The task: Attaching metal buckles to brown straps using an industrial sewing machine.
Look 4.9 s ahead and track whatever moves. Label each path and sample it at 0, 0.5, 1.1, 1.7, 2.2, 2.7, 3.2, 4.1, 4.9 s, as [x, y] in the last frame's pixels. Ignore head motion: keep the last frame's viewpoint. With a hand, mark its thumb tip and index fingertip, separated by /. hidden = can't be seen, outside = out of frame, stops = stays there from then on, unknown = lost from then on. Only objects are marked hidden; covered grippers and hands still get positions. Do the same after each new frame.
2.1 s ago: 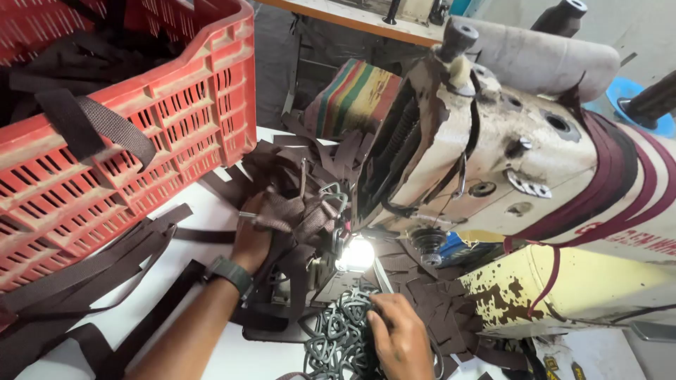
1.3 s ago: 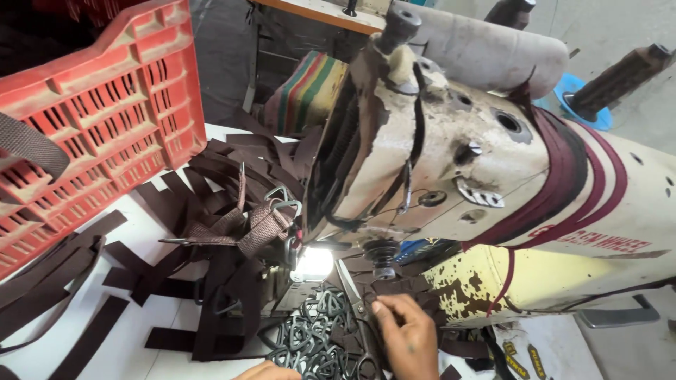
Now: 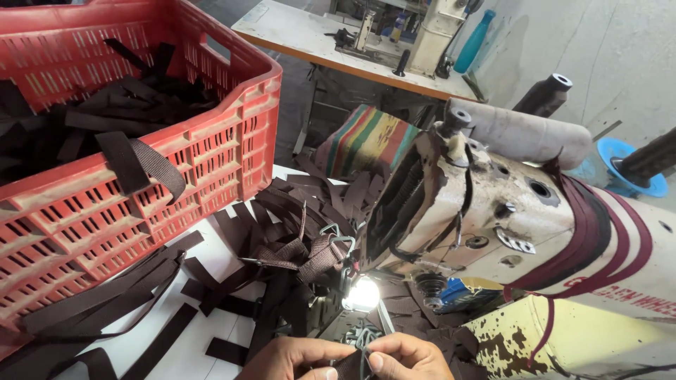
short brown strap: [352, 366] [359, 373] [332, 356] [345, 353] [337, 321] [337, 317] [356, 313] [340, 311] [337, 317]
triangular metal buckle: [363, 357] [349, 367] outside [325, 366] [325, 353] [325, 354] [353, 340] hidden hidden
long brown strap: hidden hidden hidden hidden hidden hidden [194, 313] [381, 316] [361, 324]
left hand: [328, 378]/[354, 362] [336, 378]/[328, 373] [334, 336]/[340, 327] [343, 345]/[347, 333] [332, 304]/[330, 287] [324, 300]/[328, 280] [187, 329]/[182, 318] [341, 322]/[338, 319] [335, 317]/[333, 332]
right hand: [377, 363]/[370, 355] [377, 350]/[352, 355] outside/[353, 379] [355, 354]/[357, 359] [346, 326]/[339, 337] [348, 322]/[340, 329] unknown

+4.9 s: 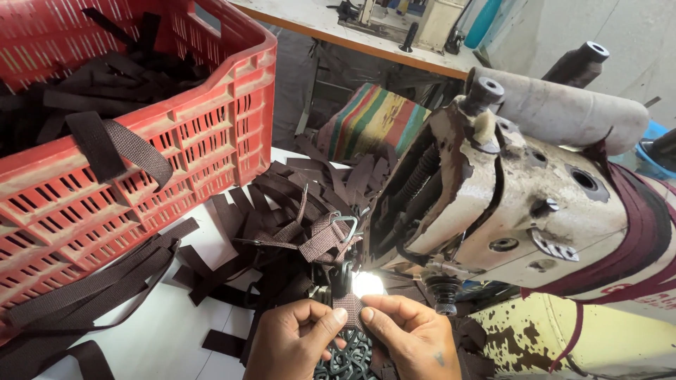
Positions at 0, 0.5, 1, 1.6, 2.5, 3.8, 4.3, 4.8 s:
bunch of sewn brown straps with buckles: [320, 241] [320, 241] [320, 241] [320, 241] [320, 241] [298, 226] [284, 275] [270, 266]
long brown strap: [370, 325] [369, 321] [365, 324] [372, 304] [373, 302] [383, 282] [340, 305] hidden
left hand: [342, 319]/[340, 334] [343, 312]/[347, 304] [331, 307]/[336, 300] [335, 277]/[340, 270] [337, 277]/[356, 277] [326, 279]/[338, 263] [332, 342]/[334, 305] [249, 340]/[230, 312]
right hand: [370, 316]/[363, 306] [361, 348]/[356, 371] unknown

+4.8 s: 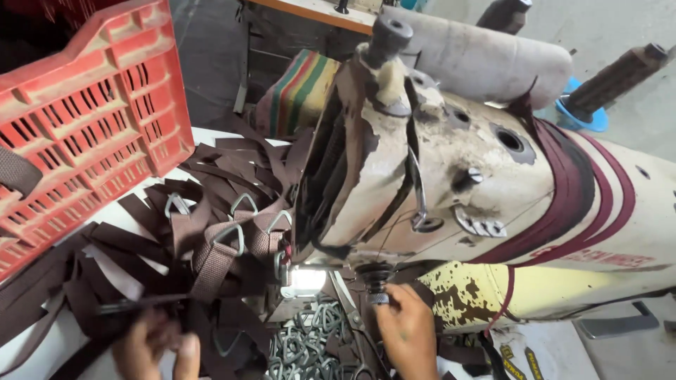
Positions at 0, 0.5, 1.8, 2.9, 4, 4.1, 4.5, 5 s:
bunch of sewn brown straps with buckles: [217, 264] [247, 234] [236, 251] stops
short brown strap: hidden [425, 315] outside outside outside outside outside [290, 340]
triangular metal buckle: hidden hidden hidden [292, 368] outside hidden hidden hidden
left hand: [197, 345]/[174, 318] [238, 271]/[229, 249] outside outside/[273, 376] [268, 368]/[276, 350] [271, 376]/[282, 343] [278, 376]/[279, 332] [288, 324]/[283, 294]
right hand: [375, 306]/[376, 297] [410, 310]/[416, 302] outside [299, 358]/[286, 349] outside outside [303, 379]/outside [313, 346]/[306, 356]

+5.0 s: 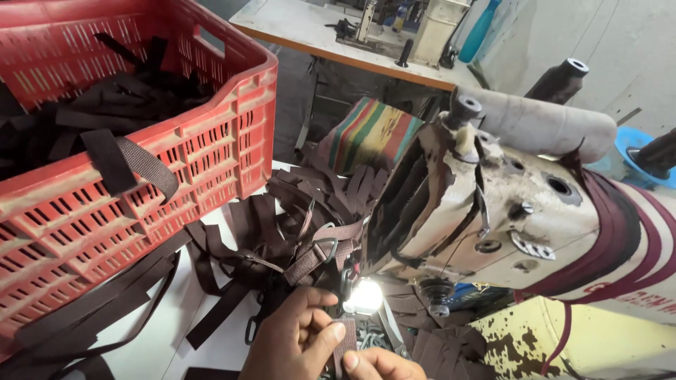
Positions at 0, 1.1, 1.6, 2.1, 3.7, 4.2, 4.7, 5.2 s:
short brown strap: [345, 341] [338, 318] [346, 313] [346, 313] [340, 323] [340, 322] [341, 311] hidden
triangular metal buckle: hidden hidden [345, 344] [345, 344] hidden [336, 345] [337, 331] [335, 311]
long brown strap: hidden hidden [156, 292] [382, 355] [362, 330] [361, 331] [365, 321] [370, 307]
left hand: [336, 333]/[332, 305] [335, 302]/[334, 291] [152, 320]/[159, 311] [294, 379]/[293, 378] [338, 325]/[338, 308] [333, 319]/[338, 313] [332, 302]/[341, 290] [333, 282]/[340, 271]
right hand: [354, 362]/[347, 371] [365, 329]/[357, 335] unknown

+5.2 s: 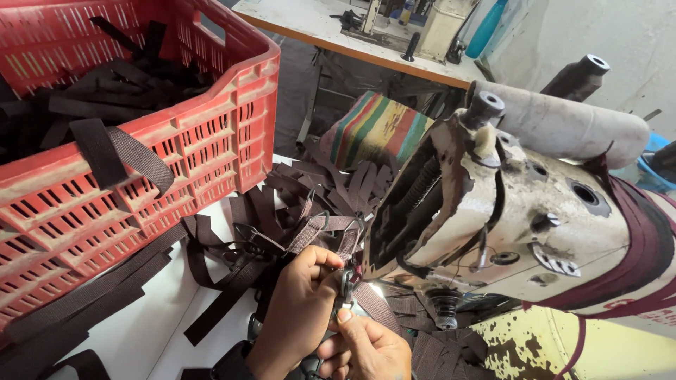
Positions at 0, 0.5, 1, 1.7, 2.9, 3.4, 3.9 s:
bunch of sewn brown straps with buckles: [308, 232] [308, 232] [308, 232] [308, 232] [308, 232] [308, 232] [333, 257]
long brown strap: [375, 307] [376, 306] [379, 308] [384, 286] [345, 305] hidden hidden
left hand: [338, 282]/[345, 271] [338, 279]/[347, 270] [338, 281]/[359, 263] [339, 303]/[345, 273] [340, 350]/[334, 301] [272, 349]/[270, 341] [297, 321]/[298, 296]
right hand: [347, 314]/[331, 330] [347, 313]/[331, 329] [347, 314]/[331, 329] [372, 298]/[376, 295] [347, 323]/[334, 337] [405, 345]/[396, 347] [417, 346]/[435, 321]

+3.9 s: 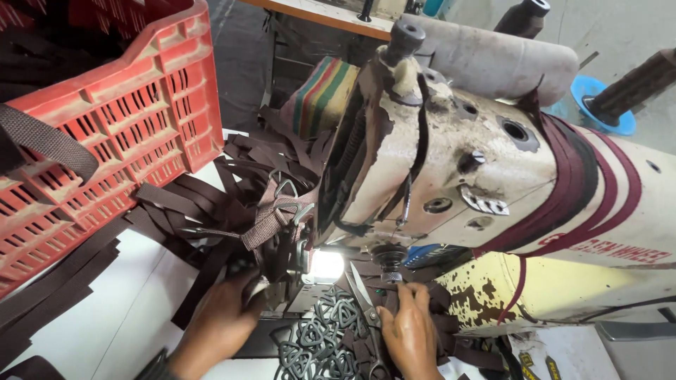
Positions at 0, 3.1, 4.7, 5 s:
short brown strap: hidden [316, 344] [286, 334] [296, 343]
triangular metal buckle: hidden [331, 333] [290, 365] [276, 371]
left hand: [262, 299]/[263, 274] [293, 362]/[314, 341] [277, 319]/[282, 291] [287, 326]/[284, 283]
right hand: [384, 311]/[401, 286] [340, 339]/[331, 334] [336, 368]/[326, 356] [310, 353]/[310, 350]

